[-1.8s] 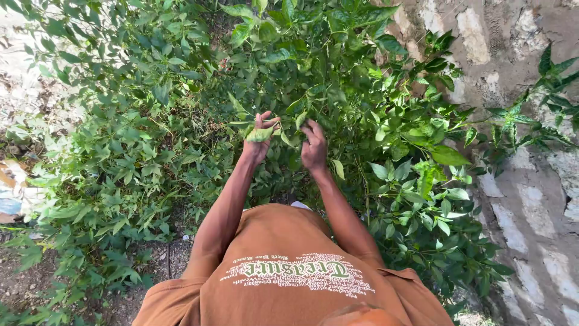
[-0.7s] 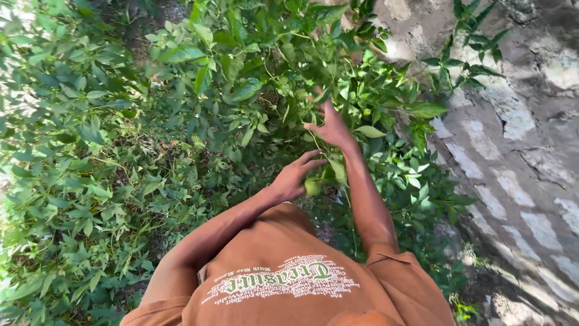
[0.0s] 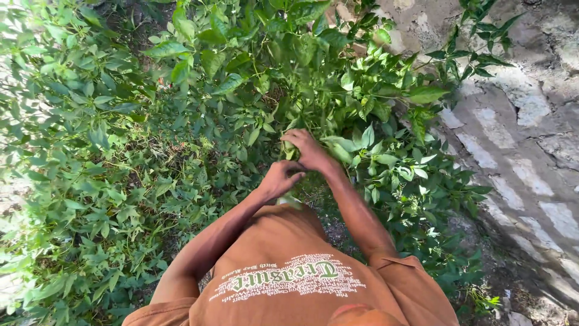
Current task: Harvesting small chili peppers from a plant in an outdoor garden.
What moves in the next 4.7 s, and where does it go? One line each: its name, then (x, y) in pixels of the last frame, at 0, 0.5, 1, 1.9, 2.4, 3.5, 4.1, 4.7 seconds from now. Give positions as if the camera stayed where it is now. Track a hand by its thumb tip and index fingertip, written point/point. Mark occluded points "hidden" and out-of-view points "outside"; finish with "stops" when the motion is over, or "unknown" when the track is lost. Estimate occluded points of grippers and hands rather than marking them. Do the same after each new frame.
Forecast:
tall broad-leaved pepper plant: (280, 81) (260, 72) (258, 65) (261, 59) (254, 57) (254, 61) (250, 84) (248, 73)
left hand: (302, 178)/(302, 170) (249, 119)/(240, 111) (252, 121)/(245, 109) (232, 113)/(236, 85) (256, 92)/(247, 78) (246, 93)/(245, 89) (255, 108)/(262, 108) (274, 125)/(275, 115)
right hand: (288, 161)/(282, 139) (264, 150)/(256, 132) (272, 121)/(278, 103) (360, 118)/(359, 118) (360, 138)/(360, 137) (356, 144)/(355, 140) (349, 142)/(351, 138) (346, 140)/(344, 136)

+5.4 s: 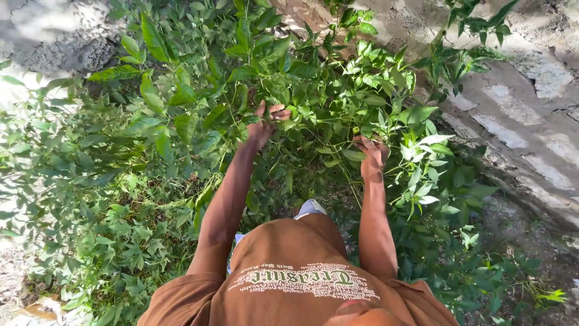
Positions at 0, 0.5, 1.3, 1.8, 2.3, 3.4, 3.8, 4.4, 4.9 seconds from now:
tall broad-leaved pepper plant: (253, 91) (248, 95) (267, 95) (266, 92) (261, 89) (253, 100) (252, 95) (273, 86) (282, 85)
left hand: (263, 101)/(282, 105) (307, 144)/(303, 132) (287, 159)/(288, 144) (286, 173)/(287, 165) (254, 85)/(247, 79) (207, 95)/(210, 90) (236, 93)/(233, 85) (241, 94)/(252, 85) (248, 95)/(245, 88)
right hand: (364, 136)/(363, 132) (352, 137)/(346, 132) (281, 157)/(276, 141) (286, 172)/(283, 164) (284, 178)/(282, 158) (284, 179)/(286, 159) (278, 178)/(280, 159) (278, 172)/(280, 155) (279, 165)/(286, 141)

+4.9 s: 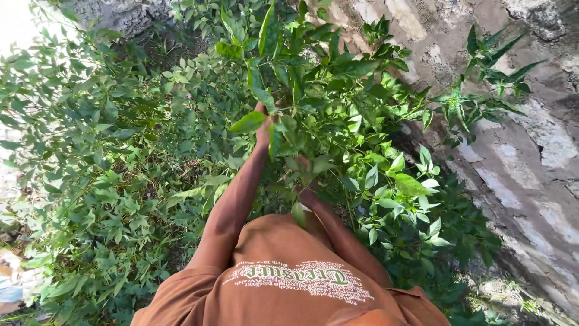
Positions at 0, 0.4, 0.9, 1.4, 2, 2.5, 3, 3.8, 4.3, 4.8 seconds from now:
tall broad-leaved pepper plant: (308, 104) (304, 108) (303, 109) (298, 108) (297, 109) (300, 114) (303, 115) (303, 115) (287, 111) (291, 110)
left hand: (272, 105)/(271, 98) (272, 104)/(274, 97) (277, 112)/(278, 103) (275, 117)/(274, 109) (279, 124)/(276, 108) (275, 114)/(275, 108) (269, 115)/(268, 116) (257, 122)/(245, 114) (259, 119)/(265, 116) (257, 116)/(267, 113)
right hand: (287, 178)/(298, 157) (337, 199)/(339, 193) (288, 129)/(285, 117) (300, 127)/(305, 112) (275, 96)/(277, 95) (273, 99)/(281, 98) (276, 105)/(273, 105) (270, 106)/(273, 111) (271, 114)/(269, 111) (266, 127)/(266, 118)

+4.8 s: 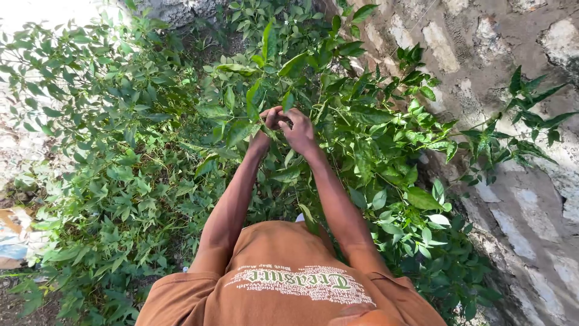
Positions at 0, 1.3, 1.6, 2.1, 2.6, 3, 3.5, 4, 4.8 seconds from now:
tall broad-leaved pepper plant: (308, 109) (367, 117) (372, 123) (395, 147) (393, 142) (390, 141) (368, 123) (349, 122) (349, 122)
small-leaved chili bush: (240, 95) (240, 95) (240, 95) (240, 95) (240, 95) (278, 115) (266, 131) stops
left hand: (272, 110)/(282, 108) (286, 209)/(281, 195) (336, 228)/(332, 207) (367, 250)/(365, 231) (375, 262)/(381, 254) (374, 288)/(378, 284) (351, 278)/(353, 265) (262, 192)/(250, 183) (272, 168)/(268, 164)
right hand: (281, 122)/(282, 114) (360, 110)/(359, 108) (346, 118)/(346, 114) (359, 121)/(344, 117) (323, 113)/(356, 103) (272, 143)/(281, 120) (262, 193)/(251, 192) (268, 192)/(265, 171) (280, 170)/(279, 167)

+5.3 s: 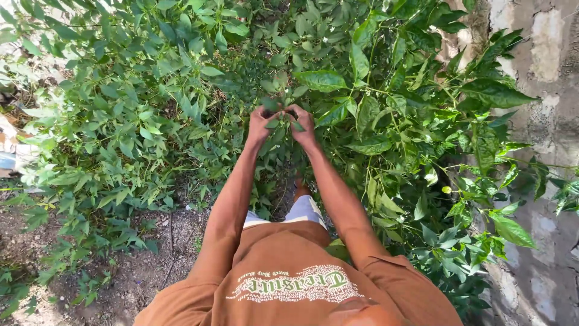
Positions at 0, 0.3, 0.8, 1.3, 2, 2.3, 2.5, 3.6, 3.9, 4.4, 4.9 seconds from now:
tall broad-leaved pepper plant: (398, 113) (398, 113) (398, 113) (398, 113) (398, 113) (398, 113) (398, 113) (398, 113) (375, 83) (381, 91) (416, 103)
small-leaved chili bush: (280, 81) (280, 78) (276, 81) (270, 88) (268, 103) (267, 100) (267, 93) (272, 98) (278, 100) stops
left hand: (280, 113)/(278, 103) (279, 108)/(280, 106) (261, 104)/(261, 106) (240, 108)/(244, 108) (220, 144)/(226, 138) (230, 152)/(236, 150) (235, 152)/(239, 150) (248, 159)/(252, 160) (260, 163)/(266, 166) (271, 165)/(274, 166) (230, 147)/(231, 150)
right hand: (284, 113)/(285, 109) (285, 114)/(285, 111) (293, 117)/(295, 105) (288, 120)/(291, 114) (283, 159)/(281, 155) (286, 136)/(286, 133) (278, 131)/(282, 121) (305, 121)/(305, 122) (298, 101)/(297, 99) (283, 115)/(287, 106) (356, 82)/(374, 69)

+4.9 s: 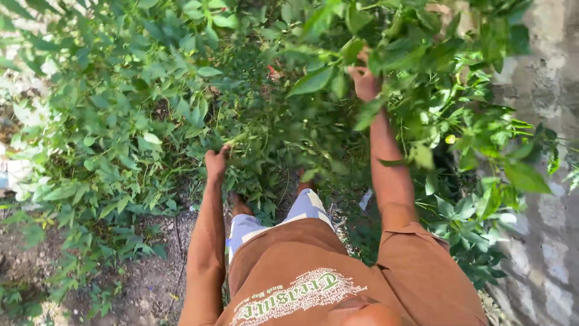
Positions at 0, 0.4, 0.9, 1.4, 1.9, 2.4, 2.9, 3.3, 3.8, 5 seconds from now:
tall broad-leaved pepper plant: (416, 77) (476, 77) (440, 72) (493, 156) (475, 191) (474, 202) (478, 203) (476, 207) (474, 116) (458, 84)
small-leaved chili bush: (271, 91) (272, 82) (263, 84) (270, 88) (271, 67) (221, 16) (210, 10) (238, 24) (271, 67) (248, 86)
left hand: (227, 146)/(228, 149) (213, 138)/(216, 139) (200, 134)/(202, 135) (190, 132)/(173, 124) (344, 112)/(356, 95) (277, 31)/(277, 6) (225, 61)/(208, 33) (243, 62)/(235, 51) (269, 102)/(264, 103) (246, 121)/(240, 113)
right hand: (351, 62)/(368, 44) (419, 68)/(426, 59) (371, 51)/(391, 26) (410, 92)/(434, 79) (404, 113)/(410, 108) (414, 124)/(420, 115) (413, 125)/(419, 116) (458, 132)/(463, 132) (344, 72)/(353, 45) (376, 47)/(369, 28)

